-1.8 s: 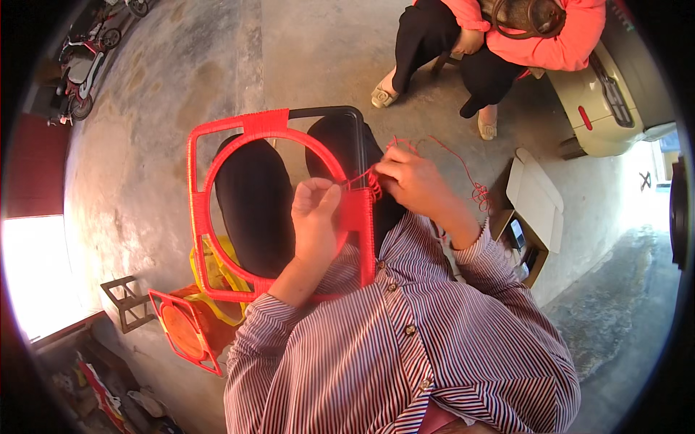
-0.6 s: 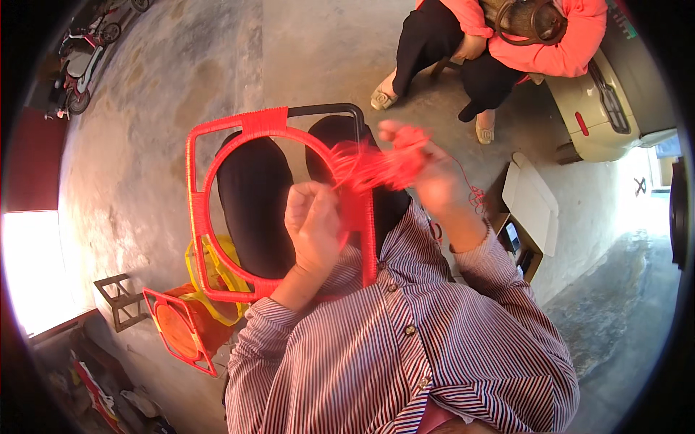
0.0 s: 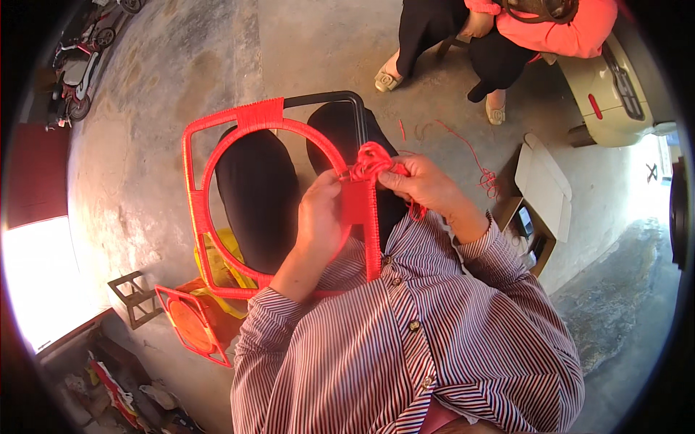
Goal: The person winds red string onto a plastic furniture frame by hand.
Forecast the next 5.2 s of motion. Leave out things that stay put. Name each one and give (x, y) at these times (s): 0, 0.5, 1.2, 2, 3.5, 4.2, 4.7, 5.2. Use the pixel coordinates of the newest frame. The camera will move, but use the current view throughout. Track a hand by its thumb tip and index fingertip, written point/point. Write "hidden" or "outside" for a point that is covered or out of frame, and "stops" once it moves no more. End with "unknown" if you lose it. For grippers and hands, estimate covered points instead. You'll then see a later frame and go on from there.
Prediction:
bundle of red string: (386, 171) (417, 163) (317, 176) (424, 155) (344, 177) (508, 140) (458, 144) (436, 185)
left hand: (334, 183)/(352, 165) (334, 188)/(351, 170) (338, 194)/(340, 174) (345, 187)/(346, 176) (314, 182)/(322, 183) (326, 179)/(347, 155) (335, 183)/(355, 164) (339, 188)/(356, 172)
right hand: (387, 170)/(379, 172) (408, 175)/(405, 171) (374, 184)/(378, 172) (419, 147)/(416, 149) (360, 177)/(348, 149) (510, 124)/(500, 115) (442, 146)/(446, 151) (428, 185)/(423, 179)

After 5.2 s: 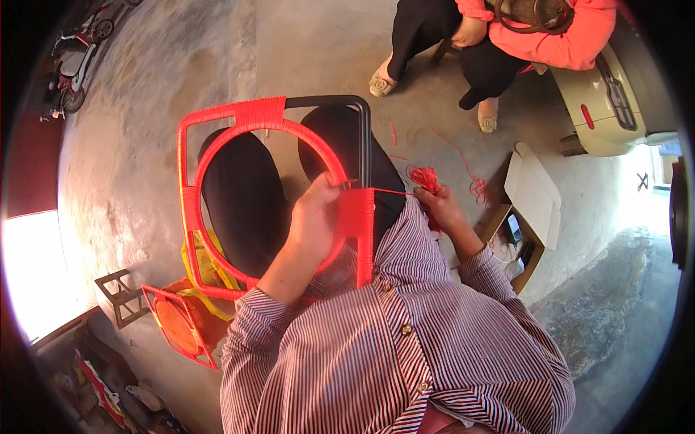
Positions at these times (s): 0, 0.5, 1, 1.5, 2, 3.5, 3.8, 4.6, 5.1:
red-wrapped square frame with inner ring: (271, 202) (271, 200) (271, 199) (271, 198) (273, 200) (269, 197) (263, 198) (257, 207) (263, 197)
bundle of red string: (428, 190) (338, 164) (377, 182) (397, 144) (519, 147) hidden hidden (324, 174) (508, 156)
left hand: (332, 190)/(349, 175) (325, 182)/(322, 171) (336, 189)/(339, 175) (336, 188)/(345, 159) (335, 188)/(341, 166) (333, 198)/(347, 183) (323, 191)/(342, 180) (296, 188)/(301, 193) (305, 175)/(330, 158)
right hand: (420, 190)/(415, 184) (355, 162)/(349, 143) (392, 176)/(390, 171) (425, 151)/(419, 146) (529, 135)/(511, 118) (361, 224)/(356, 195) (346, 210)/(342, 173) (337, 196)/(327, 175) (507, 141)/(500, 135)

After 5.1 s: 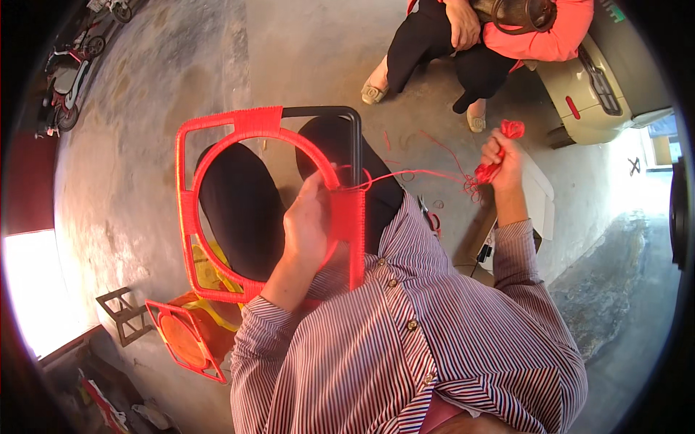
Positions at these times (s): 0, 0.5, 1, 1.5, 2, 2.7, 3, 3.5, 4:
bundle of red string: (497, 152) (421, 177) (412, 185) (330, 181) (315, 179) (387, 182) (415, 202) (463, 175) (328, 190)
left hand: (308, 183)/(329, 165) (325, 201)/(342, 188) (326, 197)/(337, 190) (315, 188)/(317, 173) (331, 204)/(334, 187) (336, 202)/(335, 195) (335, 200)/(333, 194) (329, 197)/(336, 182) (314, 194)/(316, 194)
right hand: (495, 138)/(488, 133) (406, 180)/(419, 191) (403, 193)/(405, 198) (342, 187)/(337, 173) (369, 196)/(366, 183) (381, 186)/(379, 178) (413, 188)/(409, 177) (471, 176)/(466, 161) (370, 178)/(383, 124)

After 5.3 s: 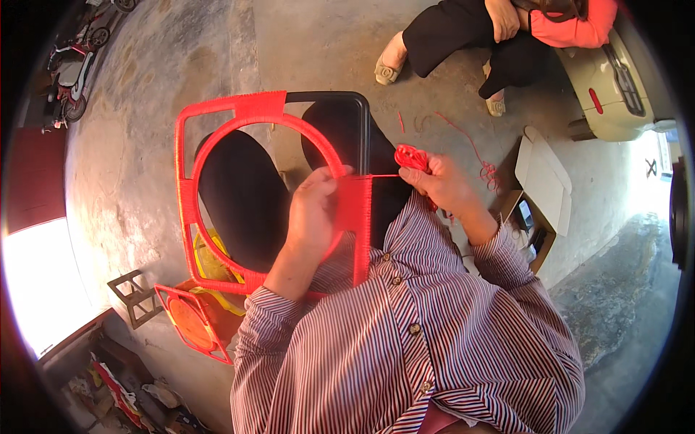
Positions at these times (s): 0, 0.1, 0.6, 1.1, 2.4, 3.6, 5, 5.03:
bundle of red string: (416, 165) (418, 167) (427, 147) (342, 142) (373, 178) (369, 175) stops
left hand: (330, 182)/(347, 168) (329, 182)/(346, 170) (330, 177)/(345, 168) (321, 180)/(319, 166) (308, 165)/(327, 164) (311, 176)/(323, 167) stops
right hand: (401, 169)/(404, 172) (404, 175)/(404, 177) (415, 156)/(415, 148) (369, 160)/(373, 143) (355, 184)/(356, 165) stops

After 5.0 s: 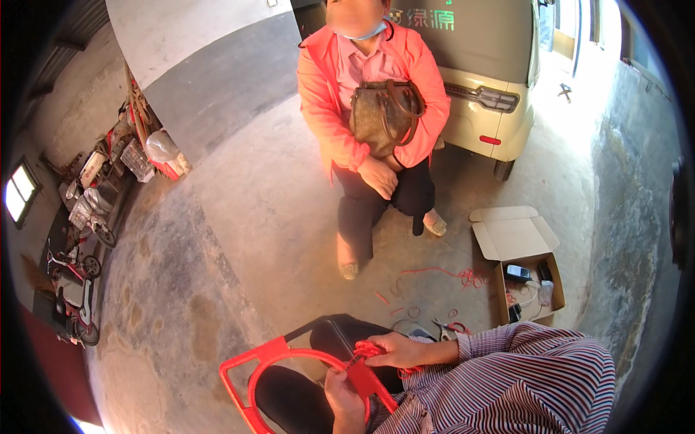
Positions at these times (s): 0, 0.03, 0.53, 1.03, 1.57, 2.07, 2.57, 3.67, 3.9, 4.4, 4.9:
bundle of red string: (375, 352) (375, 352) (376, 351) (375, 351) (376, 351) (375, 351) (376, 351) (388, 337) (384, 343) (393, 340) (397, 348)
right hand: (366, 363)/(361, 351) (366, 363)/(361, 351) (366, 363)/(360, 351) (367, 363)/(362, 352) (367, 362)/(363, 353) (366, 362)/(364, 353) (366, 361)/(363, 353) (377, 348)/(374, 346) (374, 345)/(372, 345) (381, 345)/(377, 340) (388, 356)/(384, 351)

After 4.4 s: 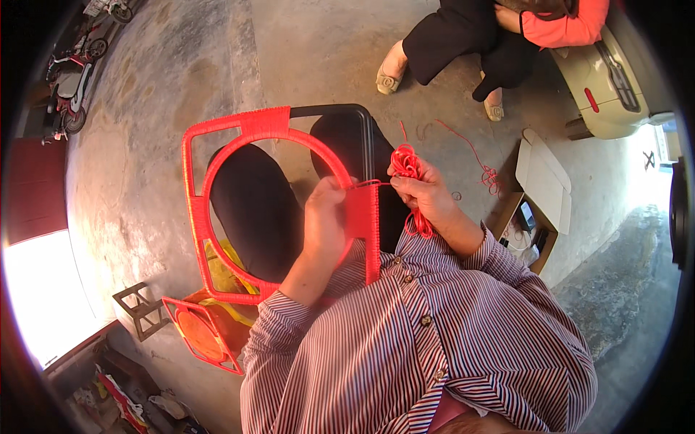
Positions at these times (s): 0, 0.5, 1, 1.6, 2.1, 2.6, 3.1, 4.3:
red-wrapped square frame with inner ring: (279, 208) (279, 210) (284, 212) (279, 203) (279, 178) (284, 181) (276, 180) (278, 183)
bundle of red string: (410, 182) (412, 195) (423, 198) (467, 158) (551, 145) hidden hidden hidden
left hand: (339, 190)/(350, 179) (343, 197)/(351, 182) (348, 196)/(364, 187) (342, 178)/(360, 176) (342, 170)/(359, 171) (338, 178)/(359, 170) (330, 169)/(348, 163) (326, 173)/(343, 167)
right hand: (394, 180)/(392, 171) (396, 198)/(395, 190) (408, 198)/(408, 190) (459, 136)/(455, 134) (560, 127)/(554, 127) (376, 215)/(374, 197) (354, 204)/(362, 186) (353, 203)/(359, 178)

